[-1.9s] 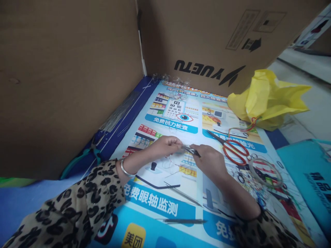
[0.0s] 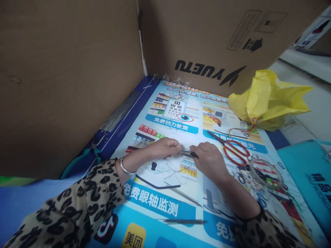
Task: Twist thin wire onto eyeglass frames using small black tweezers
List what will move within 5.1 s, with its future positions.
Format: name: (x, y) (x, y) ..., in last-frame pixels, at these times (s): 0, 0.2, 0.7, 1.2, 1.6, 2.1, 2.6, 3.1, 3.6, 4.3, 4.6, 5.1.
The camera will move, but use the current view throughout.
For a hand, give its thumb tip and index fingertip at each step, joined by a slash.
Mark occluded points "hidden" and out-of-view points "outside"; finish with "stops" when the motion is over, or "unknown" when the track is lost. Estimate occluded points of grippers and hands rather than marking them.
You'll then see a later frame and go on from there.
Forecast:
right hand: (196, 154)/(191, 149) (197, 154)/(191, 149) (198, 154)/(192, 150) (198, 154)/(194, 152) (199, 154)/(195, 153) (198, 154)/(193, 151) (200, 153)/(196, 153) (200, 154)/(196, 154) (197, 153)/(194, 151) (196, 155)/(191, 150) (197, 154)/(193, 150) (199, 152)/(195, 150)

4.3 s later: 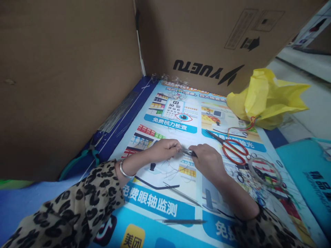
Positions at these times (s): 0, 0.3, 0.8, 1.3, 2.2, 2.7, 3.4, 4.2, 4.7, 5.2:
small black pliers (tweezers): (191, 152) (191, 152) (190, 152) (190, 152) (191, 152) (191, 152) (192, 151) (194, 151) (199, 148) (199, 150)

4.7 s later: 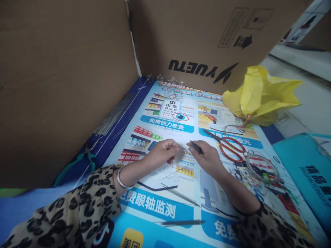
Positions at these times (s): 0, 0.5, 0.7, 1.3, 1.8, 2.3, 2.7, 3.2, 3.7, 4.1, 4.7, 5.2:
small black pliers (tweezers): (197, 147) (196, 149) (197, 148) (199, 146) (197, 149) (193, 154) (201, 146) (201, 145) (194, 152) (195, 147) (190, 151) (193, 147)
thin looped wire frame: (182, 154) (182, 155) (182, 154) (181, 155) (180, 155) (178, 155) (182, 151) (183, 153) (182, 161) (182, 160) (180, 157) (183, 162)
left hand: (181, 149)/(178, 152) (182, 149)/(178, 151) (182, 151)/(179, 151) (179, 145)/(178, 147) (177, 145)/(176, 146) (176, 143)/(176, 144) (177, 142)/(177, 144) (178, 147)/(178, 144) (186, 155)/(185, 157) (183, 150)/(182, 155) (178, 144)/(179, 147) (183, 150)/(183, 152)
right hand: (191, 150)/(188, 145) (188, 152)/(186, 153) (189, 152)/(187, 151) (191, 151)/(191, 152) (190, 157)/(190, 158) (187, 166)/(188, 157) (191, 152)/(193, 151) (192, 153)/(193, 153) (189, 160)/(190, 157) (188, 156)/(188, 151) (187, 155)/(187, 157) (188, 151)/(188, 155)

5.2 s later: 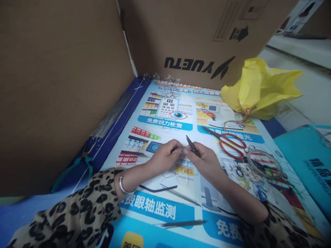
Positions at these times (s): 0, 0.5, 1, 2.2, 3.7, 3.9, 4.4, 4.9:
small black pliers (tweezers): (192, 145) (192, 148) (199, 144) (191, 151) stops
thin looped wire frame: (182, 161) (178, 159) (182, 153) (178, 161) stops
left hand: (181, 149)/(181, 151) (180, 146)/(180, 148) (178, 147)/(179, 149) (180, 152)/(174, 153) (175, 145)/(172, 149) (176, 148)/(173, 152) stops

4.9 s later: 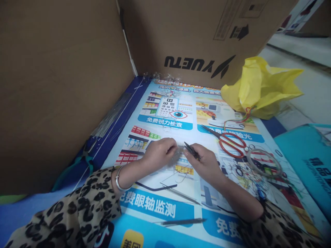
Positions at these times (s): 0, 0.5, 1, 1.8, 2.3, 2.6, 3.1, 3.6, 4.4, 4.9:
left hand: (173, 149)/(174, 151) (176, 146)/(174, 150) (180, 150)/(177, 149) (176, 143)/(172, 142) (174, 143)/(173, 143) (177, 145)/(176, 145) (177, 146)/(176, 147) (178, 146)/(175, 147) (177, 148)/(175, 151) (176, 147)/(177, 151)
right hand: (186, 153)/(188, 155) (186, 153)/(187, 155) (186, 154)/(187, 156) (187, 151)/(186, 149) (195, 151)/(198, 151) (195, 151)/(197, 152) (192, 154)/(196, 154) (191, 156)/(196, 157) (198, 154)/(198, 156) (197, 153)/(198, 155)

